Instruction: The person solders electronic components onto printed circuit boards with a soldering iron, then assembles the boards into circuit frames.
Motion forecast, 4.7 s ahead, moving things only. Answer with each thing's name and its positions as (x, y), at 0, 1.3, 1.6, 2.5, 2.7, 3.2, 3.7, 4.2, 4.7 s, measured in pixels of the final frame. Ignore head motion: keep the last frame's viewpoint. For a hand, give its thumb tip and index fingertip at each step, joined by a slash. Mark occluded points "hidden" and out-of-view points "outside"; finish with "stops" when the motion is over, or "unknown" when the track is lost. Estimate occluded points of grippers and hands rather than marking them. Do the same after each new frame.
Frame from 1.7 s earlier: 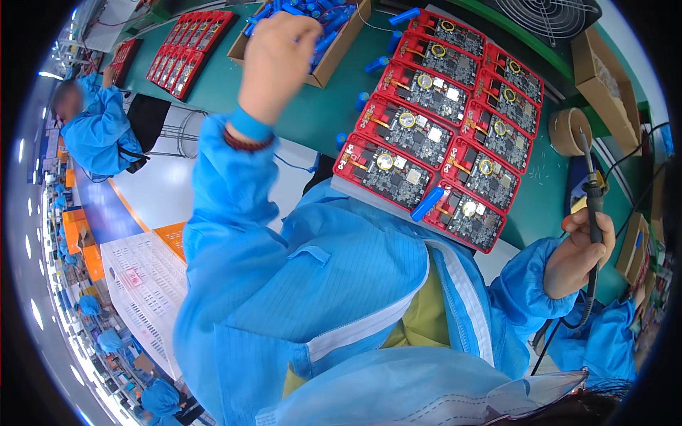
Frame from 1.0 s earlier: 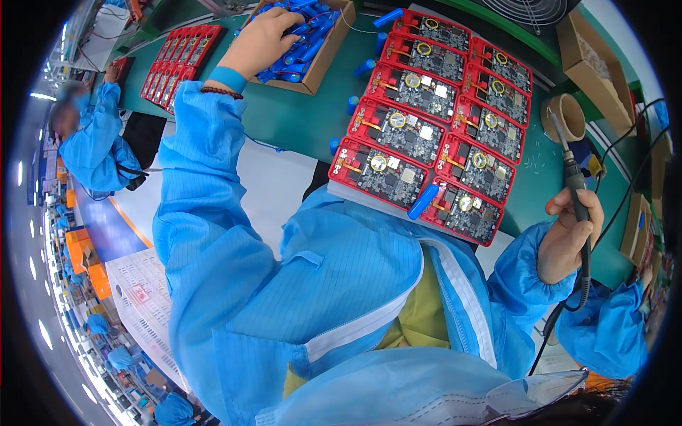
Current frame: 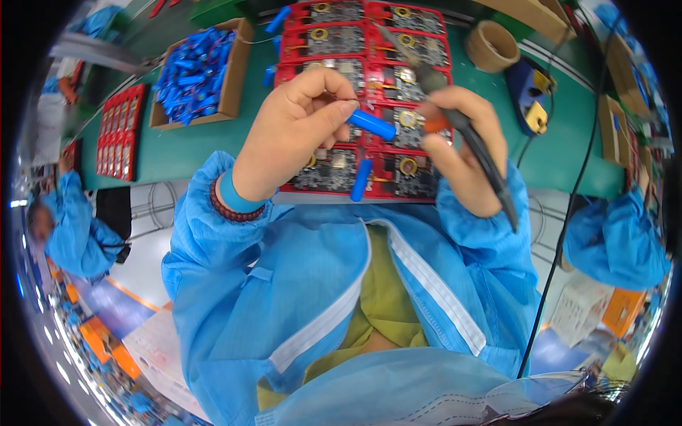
soldering iron: (453, 115) (453, 129) (452, 131) (445, 140) (440, 136) (504, 134) (579, 0) (501, 142) (481, 131)
left hand: (351, 103)/(353, 97) (405, 136)/(409, 122) (401, 138)/(412, 123) (400, 136)/(409, 124) (405, 136)/(411, 128) (383, 111)/(385, 106) (356, 110)/(356, 111) (378, 128)/(374, 128) (385, 108)/(381, 109)
right hand: (421, 145)/(434, 101) (418, 139)/(434, 111) (417, 142)/(436, 112) (419, 138)/(432, 119) (424, 143)/(429, 119) (479, 136)/(492, 116) outside (515, 156)/(495, 139) (475, 131)/(465, 126)

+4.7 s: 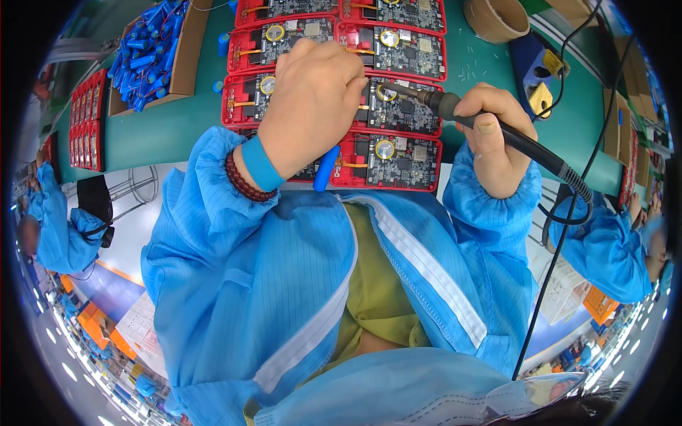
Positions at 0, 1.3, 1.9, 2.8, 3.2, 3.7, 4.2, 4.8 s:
soldering iron: (480, 117) (470, 115) (539, 106) (540, 96) (539, 107) (463, 101) (478, 104) (467, 117)
blue cylindrical battery: hidden hidden hidden hidden hidden (399, 129) (386, 163) (352, 130)
left hand: (359, 77)/(355, 78) (358, 79)/(357, 76) (357, 77)/(356, 74) (152, 45)/(156, 35) (141, 42)/(143, 27) (397, 95)/(401, 103) (418, 118)/(416, 126) (378, 75)/(374, 74)
right hand: (472, 117)/(459, 107) (460, 112)/(453, 105) (538, 107)/(530, 87) (538, 108)/(537, 89) (536, 116)/(532, 94) (420, 116)/(439, 76) (446, 113)/(453, 81) (456, 112)/(458, 82)

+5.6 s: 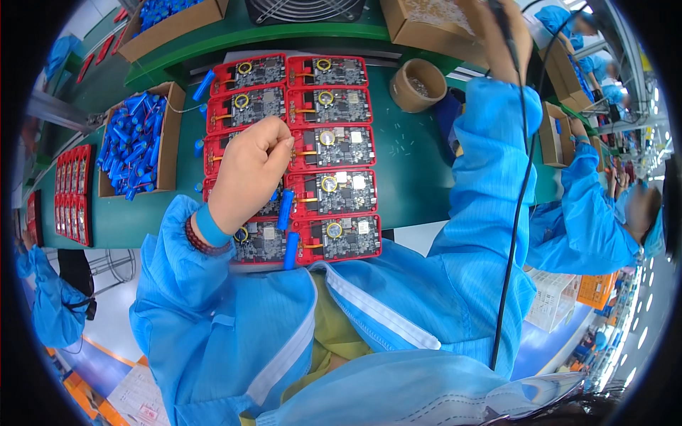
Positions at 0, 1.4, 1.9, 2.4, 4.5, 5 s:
soldering iron: (499, 16) (401, 142) (396, 140) (393, 140) (403, 148) (387, 160)
blue cylindrical battery: (275, 195) hidden hidden hidden (283, 156) (283, 156)
blue cylindrical battery: hidden hidden hidden hidden (266, 157) (327, 206)
left hand: (287, 143)/(284, 144) (303, 131)/(303, 130) (304, 129)/(305, 127) (304, 130)/(305, 127) (236, 139)/(237, 136) (342, 162)/(345, 164)
right hand: (484, 7)/outside (396, 139)/(386, 139) (384, 136)/(377, 138) (381, 137)/(372, 139) (387, 170)/(388, 137) (359, 167)/(361, 141)

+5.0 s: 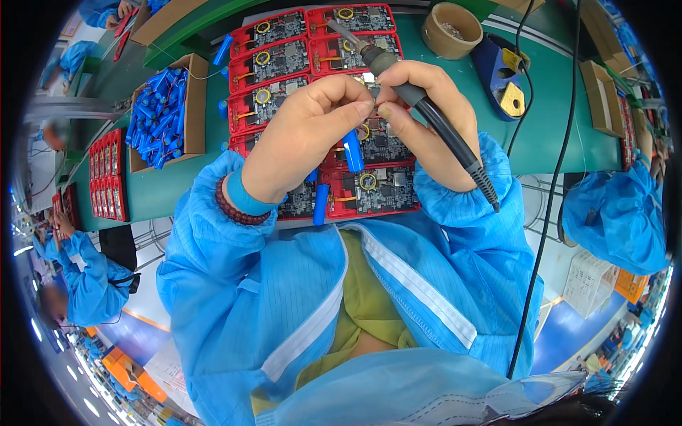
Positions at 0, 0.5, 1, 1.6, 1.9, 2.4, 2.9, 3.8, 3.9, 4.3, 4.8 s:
soldering iron: (418, 99) (551, 31) outside (416, 37) (413, 37) (414, 35) (408, 35) (475, 53) (483, 56) (476, 59) (476, 63)
blue cylindrical battery: (353, 151) hidden hidden hidden hidden hidden hidden hidden (304, 63) stops
left hand: (368, 103)/(373, 107) (303, 54)/(299, 60) (316, 48)/(312, 50) (329, 43)/(324, 43) (330, 43)/(327, 45) (328, 40)/(325, 40) (332, 41)/(328, 43) (313, 36)/(312, 32) (258, 39)/(259, 34) (176, 93)/(174, 84) (163, 88)/(162, 88)
right hand: (388, 108)/(386, 78) (527, 12)/(526, 3) outside (399, 27)/(392, 35) (396, 29)/(390, 36) (401, 26)/(392, 32) (396, 30)/(387, 35) (508, 58)/(471, 44) (519, 63)/(480, 47) (505, 59)/(470, 47) unknown

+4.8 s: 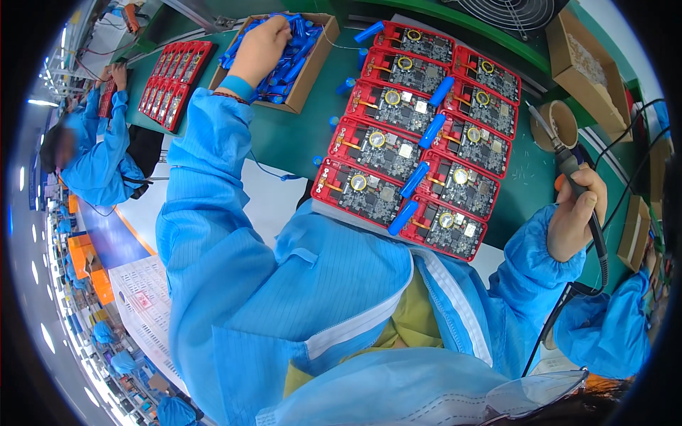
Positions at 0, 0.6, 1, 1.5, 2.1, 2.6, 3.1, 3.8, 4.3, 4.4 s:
soldering iron: (575, 175) (574, 179) (572, 178) (569, 174) (524, 179) (524, 183) (519, 181) (636, 120) (551, 96) (548, 92)
blue cylindrical battery: hidden hidden hidden (377, 83) (461, 186) (465, 162) hidden hidden hidden hidden
left hand: (286, 29)/(284, 29) (291, 29)/(285, 32) (303, 54)/(302, 50) (351, 51)/(364, 57) (491, 160)/(493, 161) (486, 171)/(483, 168) (494, 165)/(496, 165) (461, 59)/(455, 61) (473, 50)/(467, 47) (469, 52)/(463, 53)

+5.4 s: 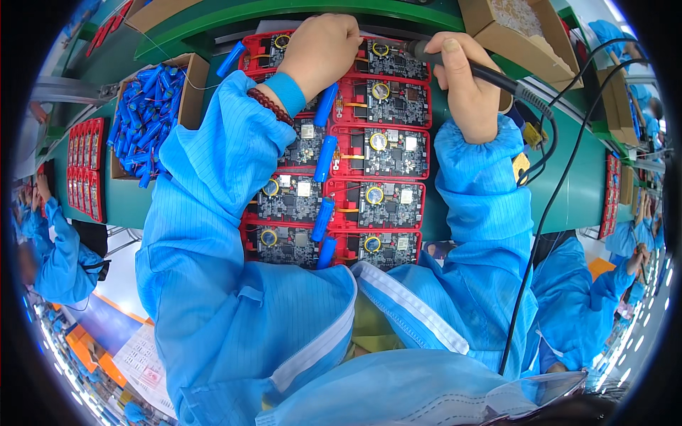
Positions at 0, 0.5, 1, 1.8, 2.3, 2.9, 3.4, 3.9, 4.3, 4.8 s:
soldering iron: (456, 61) (460, 61) (450, 61) (454, 60) (448, 59) (536, 162) (609, 308) (578, 219) (551, 165) (551, 165)
left hand: (358, 36)/(350, 38) (355, 35)/(348, 36) (357, 35)/(349, 35) (354, 37)/(347, 38) (354, 38)/(349, 37) (355, 36)/(348, 37) (340, 40)/(335, 34) (208, 192)/(211, 172) (236, 257)/(233, 240) (250, 256)/(254, 223)
right hand: (441, 43)/(427, 49) (449, 41)/(430, 46) (438, 43)/(424, 50) (446, 43)/(426, 46) (438, 43)/(423, 49) (523, 151)/(514, 143) (616, 319)/(613, 285) (583, 198)/(573, 189) (538, 166)/(530, 147) (418, 195)/(424, 166)

